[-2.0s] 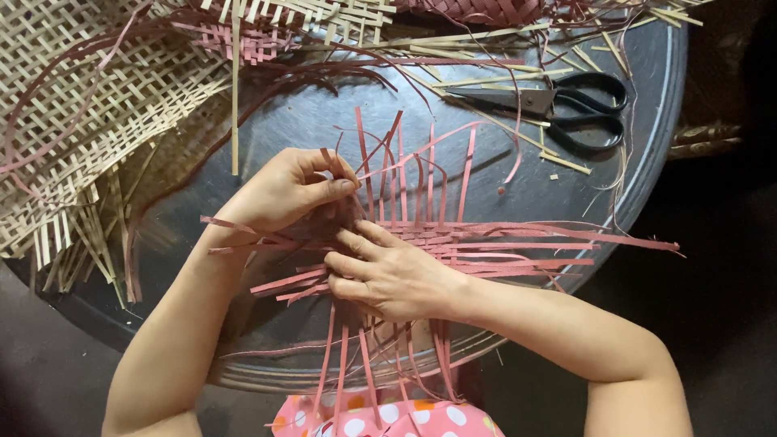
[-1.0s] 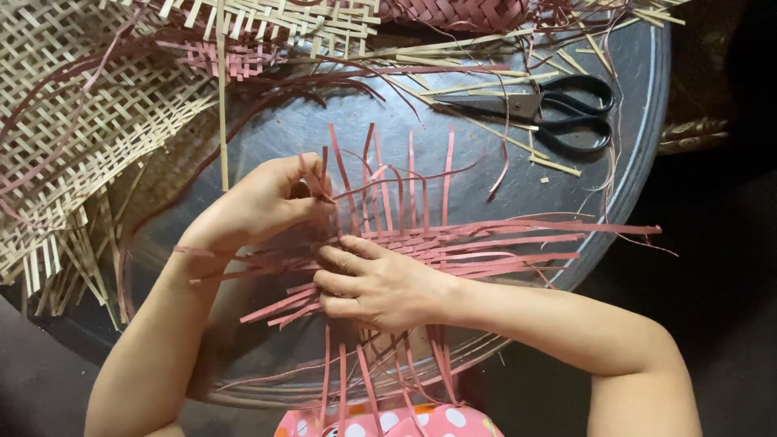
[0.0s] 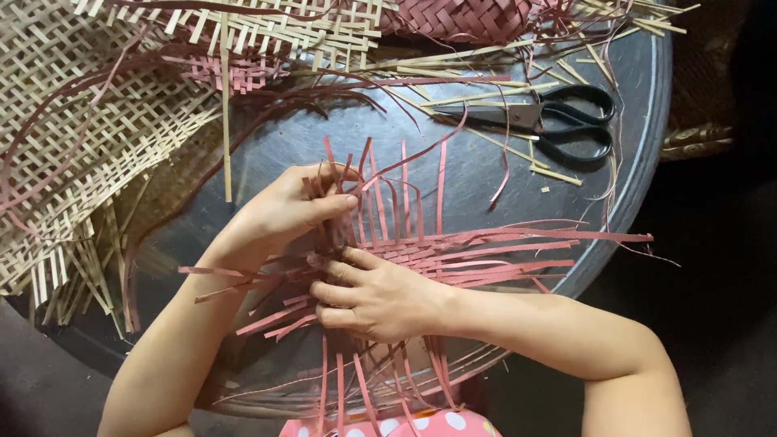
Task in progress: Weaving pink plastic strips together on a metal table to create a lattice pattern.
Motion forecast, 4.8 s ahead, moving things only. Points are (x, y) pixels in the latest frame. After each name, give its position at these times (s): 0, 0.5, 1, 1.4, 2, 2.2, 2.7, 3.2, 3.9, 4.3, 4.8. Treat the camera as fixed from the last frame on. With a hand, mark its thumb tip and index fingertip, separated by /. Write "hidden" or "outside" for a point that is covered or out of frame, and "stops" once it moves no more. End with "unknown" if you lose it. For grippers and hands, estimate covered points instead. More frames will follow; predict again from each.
single pink plastic strip: (348, 197) (329, 216) (352, 238) (339, 220) (335, 212) (332, 208) (328, 206) (316, 214) (305, 210) (307, 222) (337, 218)
left hand: (357, 205)/(363, 182) (336, 220)/(336, 225) (337, 249)/(362, 246) (343, 219)/(364, 196) (339, 204)/(346, 210) (332, 203)/(344, 202) (327, 203)/(332, 207) (314, 223)/(335, 210) (309, 210)/(310, 211) (281, 236)/(291, 206) (348, 239)/(355, 233)
right hand: (336, 318)/(317, 310) (334, 320)/(317, 312) (322, 325)/(313, 316) (333, 323)/(318, 310) stops

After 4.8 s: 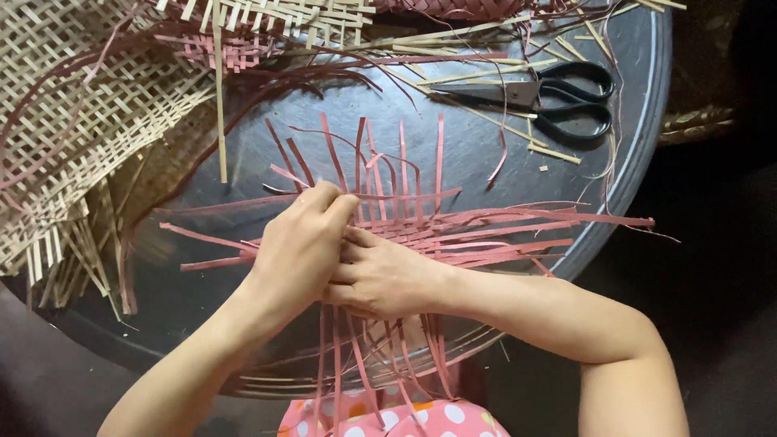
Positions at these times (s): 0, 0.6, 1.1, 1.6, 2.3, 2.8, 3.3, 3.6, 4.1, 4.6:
single pink plastic strip: (334, 197) (338, 199) (337, 194) (336, 193) (342, 195) (348, 195) (350, 194) stops
left hand: (345, 217)/(352, 211) (356, 210)/(356, 202) (348, 192)/(346, 190) (344, 193)/(342, 191) (349, 196)/(353, 193) (348, 195)/(352, 195) (347, 195)/(353, 194) (343, 196)/(347, 191) (348, 193)/(354, 192) (347, 194)/(360, 184)
right hand: (328, 302)/(316, 293) (337, 300)/(324, 295) (384, 197)/(365, 186) (377, 186)/(364, 174) (399, 186)/(384, 179) (384, 157)/(358, 124) (378, 145)/(343, 110) (386, 130)/(361, 108) (403, 166)/(422, 150) (401, 157)/(401, 123)

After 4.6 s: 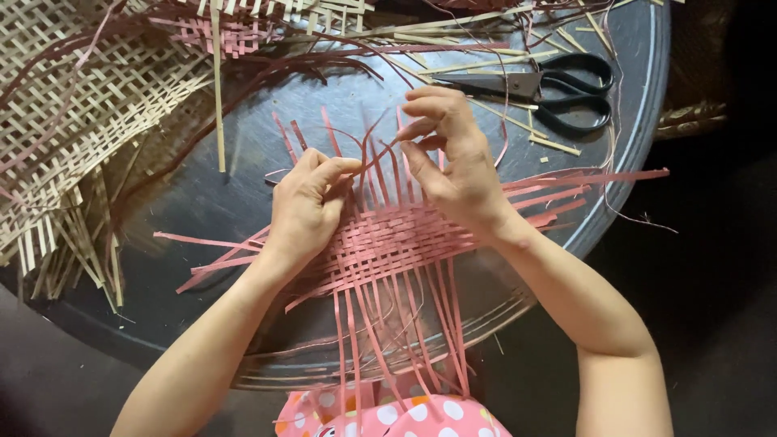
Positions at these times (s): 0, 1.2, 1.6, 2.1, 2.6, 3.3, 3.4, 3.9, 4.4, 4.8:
pink woven strip lattice: (379, 245) (386, 242) (386, 242) (385, 243) (387, 243) (386, 242) (388, 241) stops
single pink plastic strip: (352, 175) (361, 182) (361, 177) (356, 174) (358, 174) stops
right hand: (406, 143)/(407, 107) (402, 140)/(421, 95) (410, 160)/(415, 111) (430, 172)/(427, 164) (441, 183)/(428, 176) (443, 203)/(432, 197) (450, 190)/(435, 169) (451, 158)/(459, 121) (467, 155)/(468, 144) (465, 169)/(450, 142)

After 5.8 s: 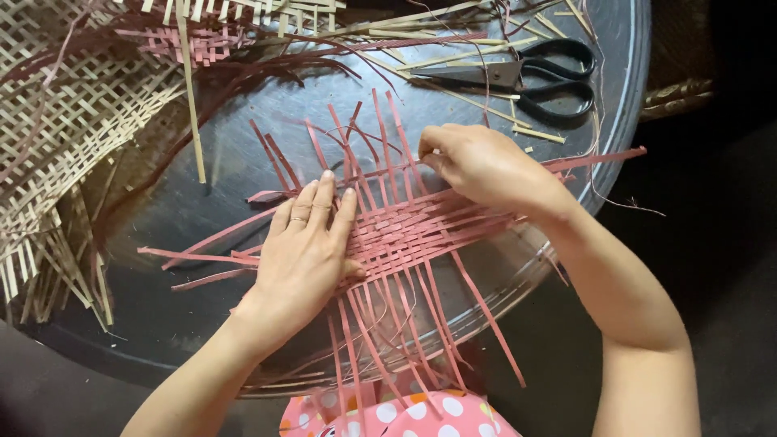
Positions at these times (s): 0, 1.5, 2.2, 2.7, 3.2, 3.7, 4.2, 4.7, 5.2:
pink woven strip lattice: (384, 240) (349, 249) stops
single pink plastic strip: (346, 183) (324, 195) (324, 195) (324, 193) (329, 192) (330, 202) (334, 199) (334, 210) (336, 217)
left hand: (360, 276)/(351, 194) (270, 247)/(287, 210) (291, 171)/(296, 169) (300, 224)/(300, 222) (311, 240)/(287, 193) (319, 250)/(296, 213) (329, 261)/(325, 199) (319, 226)/(329, 212) (320, 222)/(335, 220)
right hand: (432, 159)/(425, 160) (369, 232)/(360, 191) (373, 234)/(356, 195) (372, 234)/(355, 195) (372, 235)/(355, 194) (372, 237)/(357, 194) (377, 230)/(352, 193) (380, 230)/(353, 203) (381, 229)/(364, 220)

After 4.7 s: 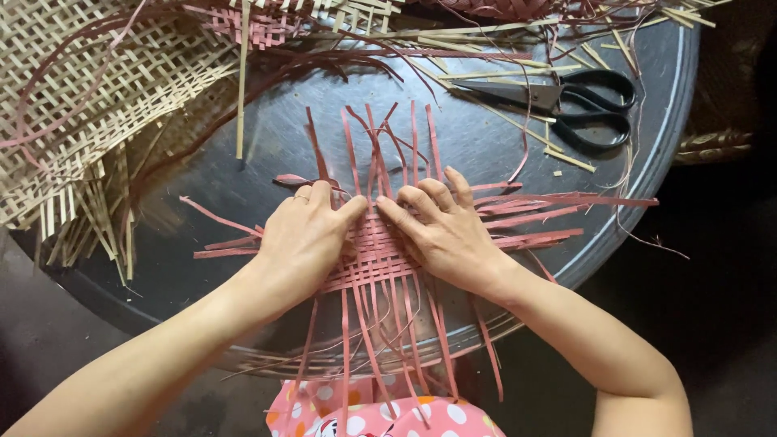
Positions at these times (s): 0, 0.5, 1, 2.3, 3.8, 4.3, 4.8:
left hand: (345, 216)/(356, 205) (347, 213)/(361, 213) (342, 260)/(350, 251) (308, 289)/(331, 285) (330, 291)/(342, 272) (339, 295)/(341, 278) (339, 300)/(344, 280)
right hand: (403, 229)/(381, 199) (404, 228)/(390, 217) (369, 251)/(381, 213) (382, 255)/(381, 222) stops

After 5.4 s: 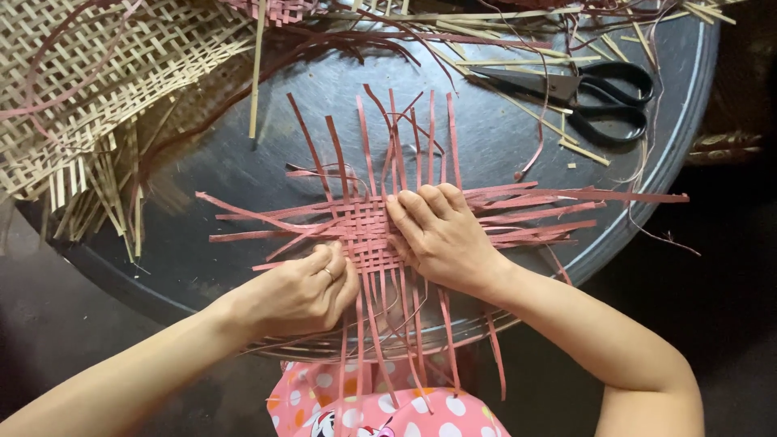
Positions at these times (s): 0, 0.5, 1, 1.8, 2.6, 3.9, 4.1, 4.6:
pink woven strip lattice: (386, 233) (385, 233) (387, 231) (389, 235) (390, 233) (408, 228) stops
left hand: (341, 286)/(352, 263) (346, 257)/(346, 248) (353, 254)/(353, 245) (339, 239)/(342, 237) (352, 232)/(347, 237) (409, 245)/(453, 209) (435, 223)/(480, 204) (437, 225)/(453, 220)
right hand: (393, 236)/(389, 202) (391, 233)/(389, 202) (392, 233)/(390, 202) (395, 237)/(391, 207) (393, 232)/(390, 206) (461, 288)/(474, 256) (451, 282)/(472, 250) (448, 280)/(462, 250)

